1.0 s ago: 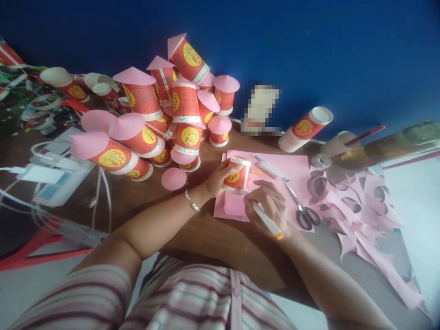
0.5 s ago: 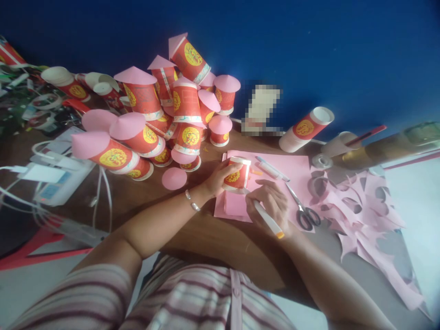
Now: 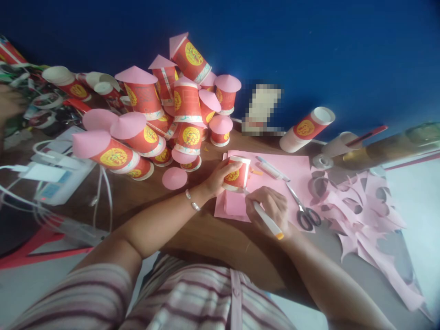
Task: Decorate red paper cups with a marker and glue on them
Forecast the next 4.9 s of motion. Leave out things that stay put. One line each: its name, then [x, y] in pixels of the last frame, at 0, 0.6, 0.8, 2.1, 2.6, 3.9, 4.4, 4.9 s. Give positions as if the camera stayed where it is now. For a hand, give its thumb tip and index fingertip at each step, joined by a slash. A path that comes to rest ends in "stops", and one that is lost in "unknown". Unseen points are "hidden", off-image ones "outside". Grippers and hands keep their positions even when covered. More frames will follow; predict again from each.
right hand: [250, 197]/[248, 205] [248, 200]/[247, 206] [247, 200]/[246, 205] [244, 204]/[242, 209] [249, 199]/[247, 202] stops

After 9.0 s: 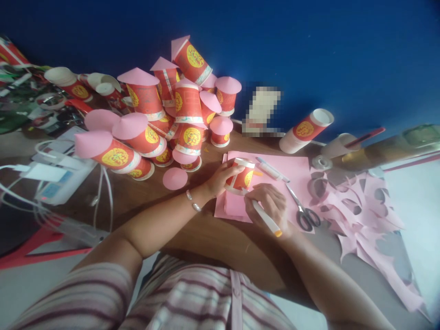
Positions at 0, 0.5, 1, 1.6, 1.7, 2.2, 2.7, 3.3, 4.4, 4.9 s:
right hand: [249, 197]/[246, 202] [248, 198]/[245, 201] [249, 195]/[246, 198] [251, 195]/[248, 200] [251, 195]/[248, 201] [249, 197]/[246, 202] [250, 196]/[248, 202] [249, 198]/[247, 205] [244, 204]/[242, 208] [240, 206]/[238, 204]

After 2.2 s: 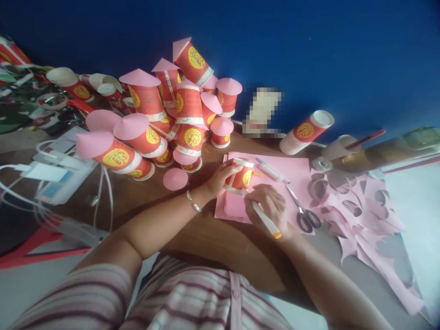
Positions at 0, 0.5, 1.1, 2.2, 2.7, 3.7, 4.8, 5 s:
white marker with orange end: [265, 218] [265, 218] [264, 219] [266, 225] [261, 223] [261, 195] [270, 192] [271, 199]
right hand: [249, 198]/[247, 203] [251, 197]/[248, 203] [250, 199]/[247, 206] [245, 205]/[243, 208] [240, 207]/[238, 205] [249, 187]/[249, 178] [260, 184]/[256, 172] [258, 188]/[254, 179]

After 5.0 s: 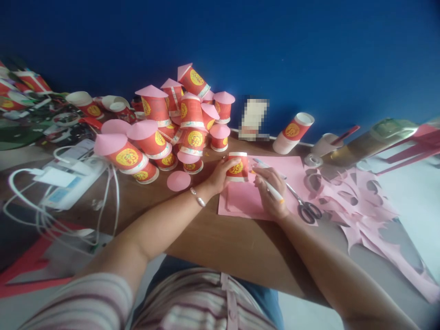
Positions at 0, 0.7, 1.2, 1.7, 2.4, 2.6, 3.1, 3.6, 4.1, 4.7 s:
white marker with orange end: [270, 188] [267, 203] [266, 203] [266, 201] [265, 204] [263, 204] [265, 203] [265, 205] [263, 207] [260, 209]
right hand: [257, 179]/[252, 171] [250, 190]/[248, 191] [249, 190]/[247, 191] [249, 190]/[249, 194] [248, 191]/[247, 193] [248, 191]/[246, 194] [249, 190]/[247, 192] [249, 192]/[248, 194] [248, 192]/[246, 195] [245, 195]/[243, 197]

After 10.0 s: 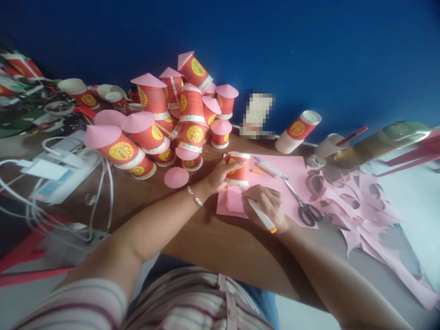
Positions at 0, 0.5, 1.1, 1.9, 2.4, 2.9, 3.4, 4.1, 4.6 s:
white marker with orange end: [261, 214] [271, 203] [269, 199] [272, 195] [272, 174] [276, 174] [277, 179] [272, 180] [268, 182]
left hand: [247, 161]/[241, 160] [247, 160]/[242, 162] [249, 157]/[240, 166] [247, 156]/[241, 163] [236, 152]/[242, 158] stops
right hand: [245, 198]/[242, 198] [250, 191]/[249, 194] [250, 189]/[251, 189] [252, 186]/[254, 189] [267, 165]/[264, 169] [267, 166]/[264, 169] [263, 168]/[259, 170] [259, 171]/[253, 169] [256, 173]/[251, 170]

